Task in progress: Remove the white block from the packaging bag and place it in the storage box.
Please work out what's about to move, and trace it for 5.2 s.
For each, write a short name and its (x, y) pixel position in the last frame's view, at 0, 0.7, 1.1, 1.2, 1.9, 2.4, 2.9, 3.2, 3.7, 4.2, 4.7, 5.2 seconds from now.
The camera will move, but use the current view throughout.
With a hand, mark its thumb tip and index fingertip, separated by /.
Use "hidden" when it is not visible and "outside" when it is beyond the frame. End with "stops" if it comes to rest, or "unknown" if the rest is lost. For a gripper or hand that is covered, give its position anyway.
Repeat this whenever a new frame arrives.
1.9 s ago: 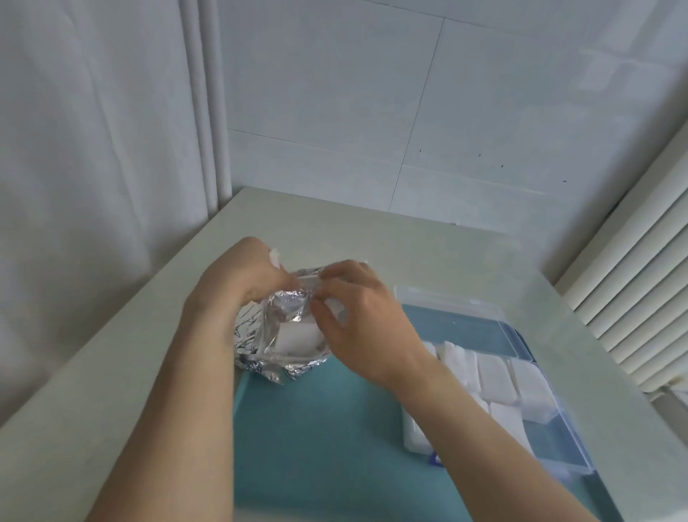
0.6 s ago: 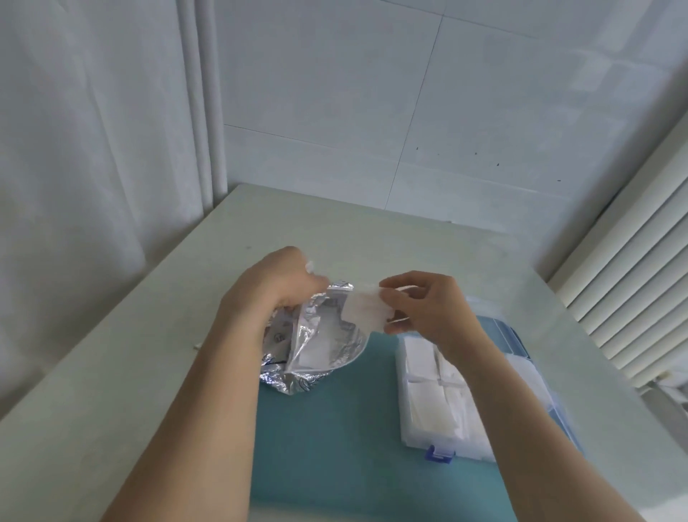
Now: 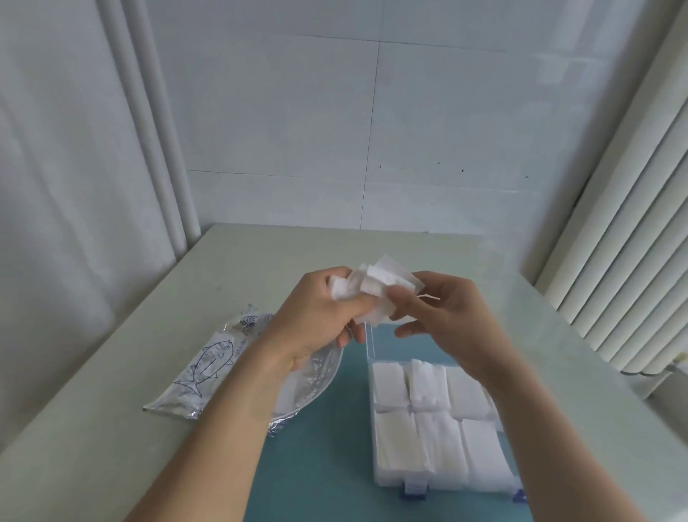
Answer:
bunch of white cotton pads: (374, 288) (388, 310) (386, 320) (387, 319) (395, 328) (389, 362) (395, 363) (375, 343) (374, 313) (354, 302) (351, 301) (319, 294)
left hand: (374, 301)/(370, 300) (371, 315)/(380, 319) (387, 308)/(388, 330) (387, 302)/(394, 326) (373, 311)/(377, 334) (405, 355)/(389, 377) (394, 356)/(382, 376) (386, 301)/(391, 351) (370, 260)/(425, 293) (353, 271)/(363, 275) (344, 268)/(358, 274) (308, 260)/(320, 271)
right hand: (392, 290)/(387, 291) (416, 320)/(423, 317) (397, 331)/(410, 313) (394, 321)/(409, 308) (440, 329)/(446, 297) (402, 370)/(391, 335) (418, 374)/(410, 336) (388, 345)/(389, 327) (382, 306)/(394, 296) (380, 309)/(395, 301) (373, 312)/(362, 318) (408, 301)/(402, 305)

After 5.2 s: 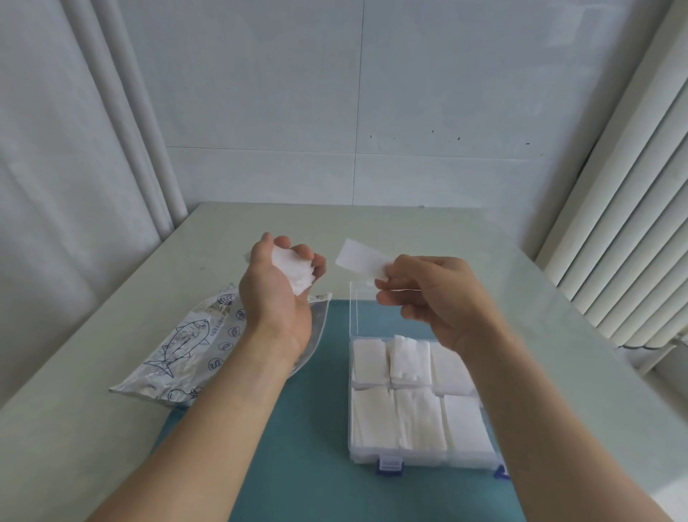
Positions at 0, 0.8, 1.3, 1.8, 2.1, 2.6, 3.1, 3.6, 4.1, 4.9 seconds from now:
silver foil bag with blue fish print: (211, 344) (211, 344) (211, 344) (211, 344) (211, 344) (211, 344) (211, 344) (211, 344) (215, 363) (223, 366)
bunch of white cotton pads: (292, 269) (355, 306) (354, 302) (366, 323) (446, 316) (467, 420) (463, 423) stops
left hand: (279, 233)/(292, 244) (388, 301)/(393, 295) (393, 299)/(393, 283) (389, 354)/(392, 278) (425, 365)/(420, 304) (413, 409)/(423, 408) (402, 393)/(396, 392) (303, 281)/(281, 268) (226, 310)/(221, 321) (230, 306)/(227, 318)
right hand: (386, 274)/(379, 278) (337, 354)/(333, 261) (334, 346)/(337, 276) (379, 329)/(375, 316) (444, 319)/(444, 308) (472, 418)/(480, 384) (475, 452)/(466, 408) (453, 442)/(447, 399) (235, 369)/(261, 351) (258, 341)/(253, 337)

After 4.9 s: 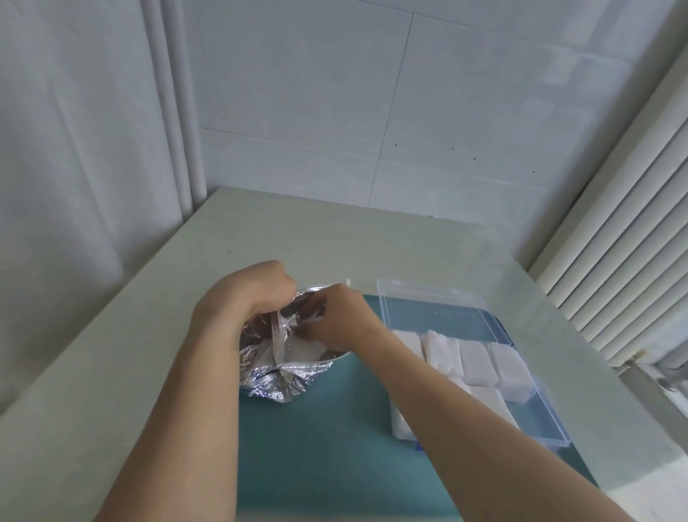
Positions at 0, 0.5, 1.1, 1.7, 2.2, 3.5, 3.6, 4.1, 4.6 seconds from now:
silver foil bag with blue fish print: (277, 344) (290, 341) (305, 342) (284, 324) stops
bunch of white cotton pads: hidden (328, 322) (370, 307) (414, 269) (404, 255) (398, 244) (395, 243) (434, 276) (426, 276)
left hand: (279, 290)/(273, 301) (288, 286)/(284, 303) (315, 283)/(301, 296) (431, 258)/(443, 262) (403, 253)/(421, 244) (384, 240)/(404, 234) (381, 239)/(401, 231) (416, 249)/(471, 267) (409, 248)/(456, 261)
right hand: (304, 325)/(298, 321) (337, 309)/(325, 297) (376, 305)/(388, 294) (426, 260)/(438, 257) (428, 271)/(438, 271) (415, 264)/(417, 279) (429, 258)/(438, 269) (437, 278)/(450, 277) (424, 283)/(436, 258)

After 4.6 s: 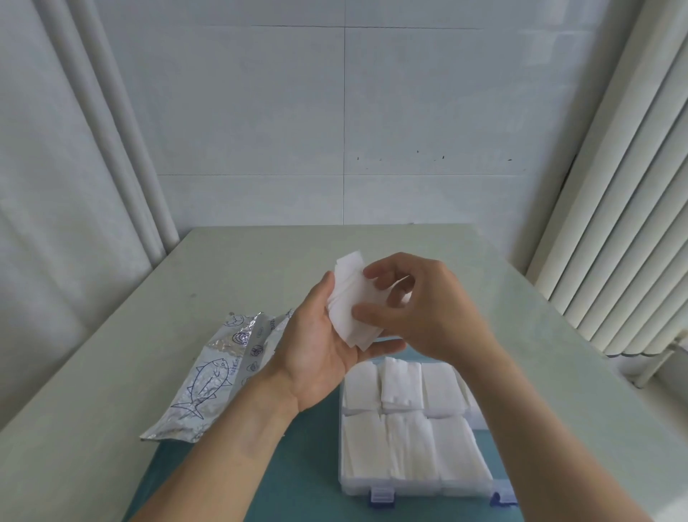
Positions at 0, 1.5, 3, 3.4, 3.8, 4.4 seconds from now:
bunch of white cotton pads: (357, 301) (370, 304) (364, 320) (368, 333) (373, 343) (363, 318)
left hand: (335, 274)/(389, 280) (367, 306)/(382, 295) (363, 302)/(393, 326) (374, 299)/(415, 338) (394, 345)/(406, 372) (352, 276)/(405, 300)
right hand: (355, 310)/(366, 279) (420, 298)/(409, 290) (382, 307)/(396, 298) (377, 322)/(392, 315) (386, 281)/(373, 308) (364, 270)/(357, 279)

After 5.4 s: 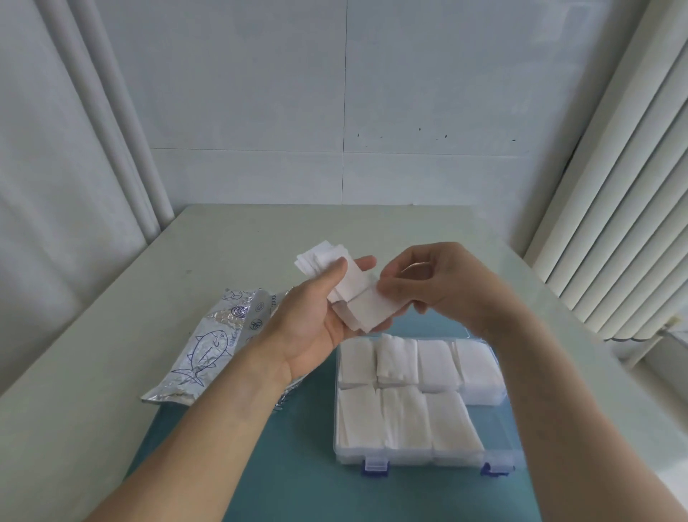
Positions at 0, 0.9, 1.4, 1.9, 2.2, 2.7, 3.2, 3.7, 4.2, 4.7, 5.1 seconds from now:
bunch of white cotton pads: (349, 286) (377, 305) (346, 300) (360, 293) (345, 292) (349, 293) (340, 302) (344, 301) (337, 312) (379, 320) (452, 401)
left hand: (345, 262)/(377, 267) (374, 316)/(399, 329) (379, 301)/(400, 313) (392, 287)/(400, 283) (393, 290)/(394, 283) (393, 282)/(392, 283) (384, 285)/(376, 288) (374, 278)/(379, 290) (380, 277)/(380, 283) (405, 293)/(425, 312) (421, 396)/(416, 400)
right hand: (380, 287)/(386, 287) (391, 291)/(394, 287) (364, 306)/(352, 237) (339, 339)/(338, 263) (333, 338)/(331, 255) (334, 332)/(324, 260) (328, 342)/(319, 266) (329, 355)/(324, 262) (328, 355)/(320, 274) (378, 316)/(378, 304) (456, 392)/(444, 375)

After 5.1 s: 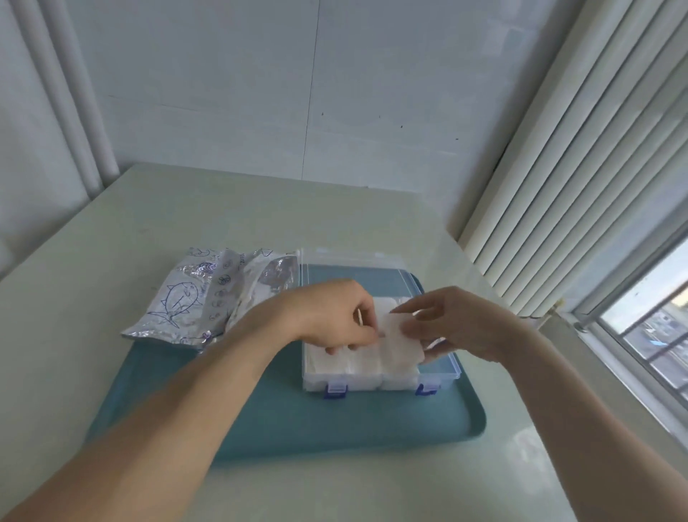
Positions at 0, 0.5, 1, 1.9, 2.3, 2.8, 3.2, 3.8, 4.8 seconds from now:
silver foil bag with blue fish print: (215, 296) (215, 296) (215, 296) (215, 309) (196, 315) (205, 312) (222, 305) (216, 290) (216, 290)
bunch of white cotton pads: (399, 340) (397, 355) stops
bunch of white cotton pads: hidden hidden hidden hidden hidden (255, 288) (313, 251) (314, 242) (315, 234)
left hand: (377, 332)/(372, 337) (350, 352)/(354, 356) (354, 356)/(357, 356) (253, 279)/(226, 270) (199, 277)/(199, 288) (212, 269)/(209, 282) (260, 241)/(244, 241) (318, 253)/(321, 236) (310, 230)/(315, 216)
right hand: (403, 332)/(394, 321) (398, 345)/(409, 339) (397, 356)/(390, 337) (275, 275)/(266, 278) (228, 315)/(246, 306) (261, 278)/(247, 272) (315, 252)/(323, 228) (313, 230)/(314, 211) (332, 226)/(330, 222)

